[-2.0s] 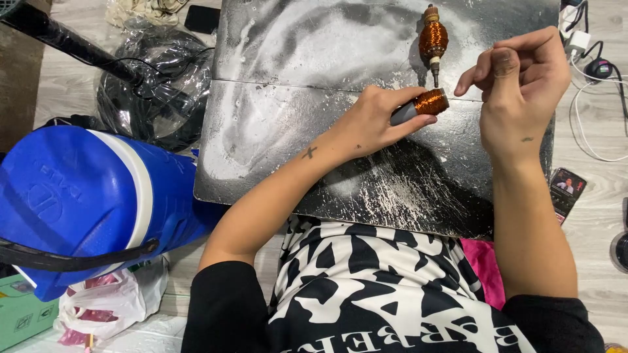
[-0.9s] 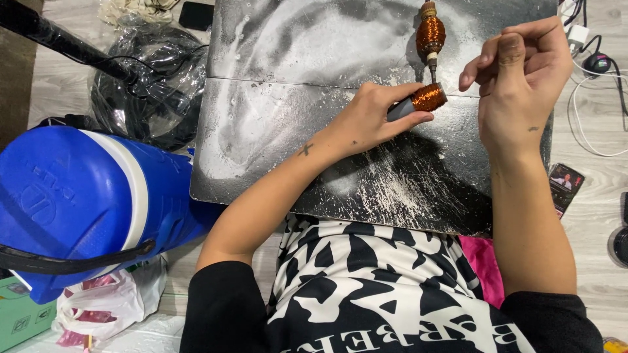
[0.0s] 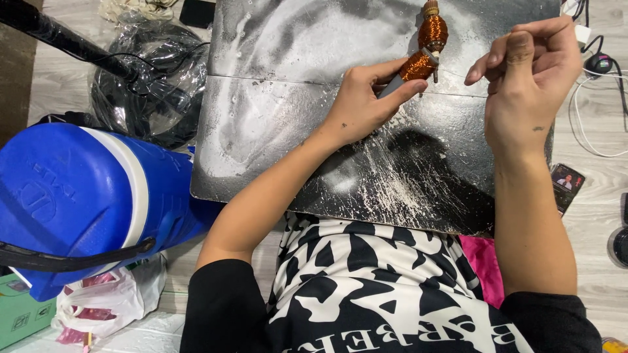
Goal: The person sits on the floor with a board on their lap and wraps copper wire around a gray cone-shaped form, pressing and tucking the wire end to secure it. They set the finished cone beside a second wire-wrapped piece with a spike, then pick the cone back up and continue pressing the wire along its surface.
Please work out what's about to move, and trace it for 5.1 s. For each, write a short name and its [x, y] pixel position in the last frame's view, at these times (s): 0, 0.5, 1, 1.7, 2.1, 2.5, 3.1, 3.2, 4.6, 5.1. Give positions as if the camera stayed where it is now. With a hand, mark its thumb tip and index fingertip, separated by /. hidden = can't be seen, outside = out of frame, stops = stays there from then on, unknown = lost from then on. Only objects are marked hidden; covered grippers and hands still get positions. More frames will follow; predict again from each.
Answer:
gray tube with copper wire coil: [395, 86] [396, 83] [380, 66] [381, 55] [390, 47] [352, 26] [331, 32] stops
left hand: [421, 87]/[422, 64] [421, 87]/[418, 54] [405, 71]/[398, 34] [403, 62]/outside [351, 42]/outside [271, 39]/[244, 12] [271, 43]/[244, 17] [271, 42]/[244, 17] [389, 23]/outside [423, 47]/[444, 23]
right hand: [518, 30]/[521, 33] [556, 29]/[552, 23] [495, 42]/[496, 29] [380, 100]/[387, 63] [402, 79]/[409, 40] [368, 40]/[365, 19] [342, 45]/[344, 22] [334, 41]/[342, 9] [430, 64]/[446, 74] [468, 44]/[465, 68]

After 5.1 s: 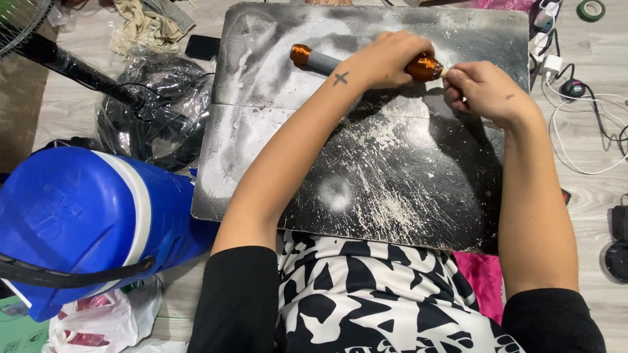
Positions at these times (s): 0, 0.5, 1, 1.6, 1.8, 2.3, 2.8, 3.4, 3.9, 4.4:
copper-wound rotor with metal spike: [424, 69] [410, 91] [383, 99] [370, 83] [368, 84] [367, 82] [369, 88] [368, 81] stops
left hand: [410, 75]/[427, 55] [403, 111]/[412, 78] [388, 119]/[389, 75] [382, 104]/[372, 60] [380, 103]/[368, 59] [376, 103]/[368, 60] [380, 107]/[373, 64] [372, 99]/[365, 61] [373, 99]/[371, 63] [367, 95]/[369, 62]
right hand: [449, 74]/[448, 95] [444, 92]/[441, 109] [444, 85]/[430, 75] [414, 102]/[423, 88] [406, 101]/[415, 95] [398, 94]/[403, 90] [385, 93]/[397, 88] [378, 93]/[385, 86] [381, 98]/[386, 97] [387, 89]/[385, 79]

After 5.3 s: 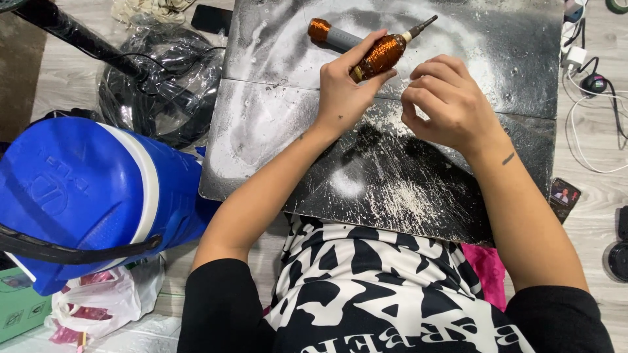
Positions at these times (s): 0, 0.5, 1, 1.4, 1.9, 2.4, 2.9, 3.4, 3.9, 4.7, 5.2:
copper-wound rotor with metal spike: [384, 55] [391, 59] [396, 65] [379, 51] [380, 53] [363, 41] [363, 40] [392, 64] [388, 64] [396, 77] [383, 57]
left hand: [392, 77]/[385, 29] [391, 77]/[391, 34] [385, 83]/[400, 43] [389, 70]/[382, 25] [388, 73]/[383, 29] [382, 57]/[368, 18] [380, 57]/[368, 17] [397, 87]/[399, 38] [396, 88]/[399, 40] [398, 103]/[408, 56] [394, 78]/[392, 35]
right hand: [407, 93]/[408, 96] [419, 65]/[423, 63] [436, 63]/[435, 60] [483, 56]/[484, 53] [446, 57]/[433, 49] [547, 32]/[534, 21] [524, 28]/outside [437, 116]/[411, 98] [471, 48]/[448, 56] [405, 93]/[408, 61] [412, 90]/[426, 50]

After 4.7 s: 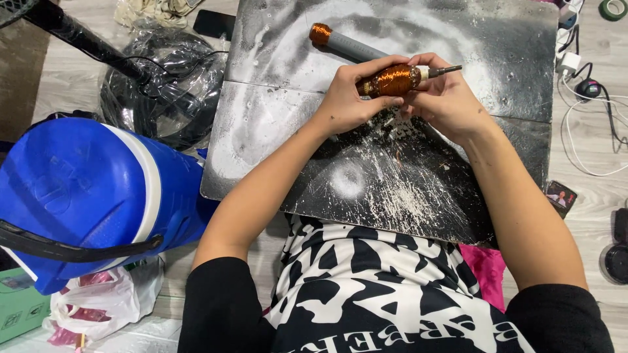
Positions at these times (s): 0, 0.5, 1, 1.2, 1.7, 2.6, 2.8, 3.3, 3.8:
copper-wound rotor with metal spike: [395, 79] [382, 60] [352, 33] [342, 24] [309, 10] [292, 7] [297, 8] [383, 62] [385, 71]
left hand: [397, 106]/[406, 59] [393, 81]/[391, 38] [367, 49]/[361, 16] [356, 39]/[348, 8] [322, 18]/outside [306, 12]/outside [314, 17]/outside [388, 85]/[395, 37] [383, 98]/[397, 50]
right hand: [404, 96]/[407, 64] [411, 92]/[424, 54] [420, 97]/[433, 53] [428, 98]/[439, 55] [443, 103]/[448, 64] [485, 116]/[480, 93] [502, 110]/[496, 87] [407, 91]/[397, 66] [458, 57]/[448, 55]

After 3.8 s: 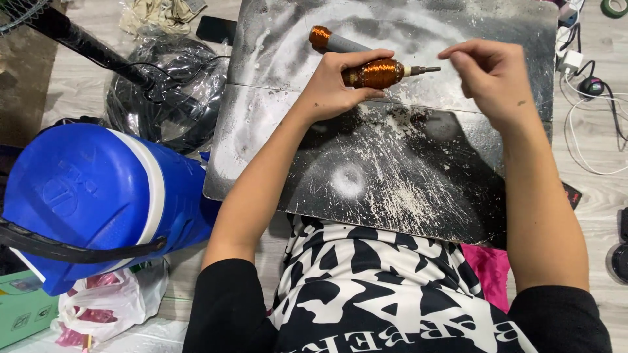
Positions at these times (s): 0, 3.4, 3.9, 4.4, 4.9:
copper-wound rotor with metal spike: [381, 74] [431, 50] stops
left hand: [380, 99]/[392, 53] [415, 47]/[442, 40] [415, 47]/[451, 34] [479, 130]/[503, 102] [419, 150]/[436, 127]

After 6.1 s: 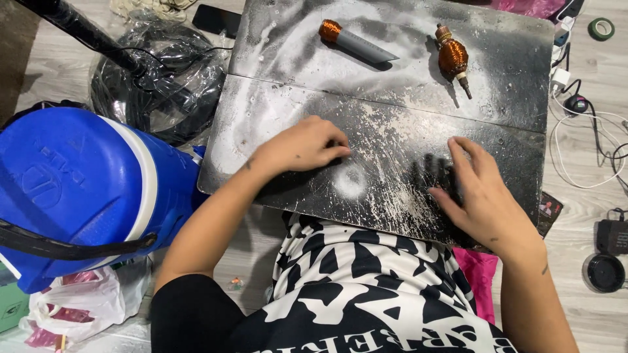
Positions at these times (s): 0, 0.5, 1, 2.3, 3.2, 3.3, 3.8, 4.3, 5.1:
gray tube with copper wire coil: [357, 44] [357, 44] [357, 44] [354, 46] [380, 59] [385, 60] [391, 61] [395, 61] [389, 69]
left hand: [344, 151]/[347, 151] [381, 130]/[385, 133] [371, 116]/[374, 117] [354, 72]/[354, 77] [374, 70]/[395, 53] [378, 72]/[399, 55] [390, 85]/[401, 61] [392, 88]/[398, 64] [387, 99]/[401, 72]
right hand: [433, 191]/[446, 140] [389, 137]/[384, 118] [397, 127]/[394, 115] [371, 68]/[378, 72] [413, 83]/[417, 81] [417, 80]/[421, 77] [423, 77]/[424, 71] [406, 89]/[407, 77] [406, 92]/[405, 94]

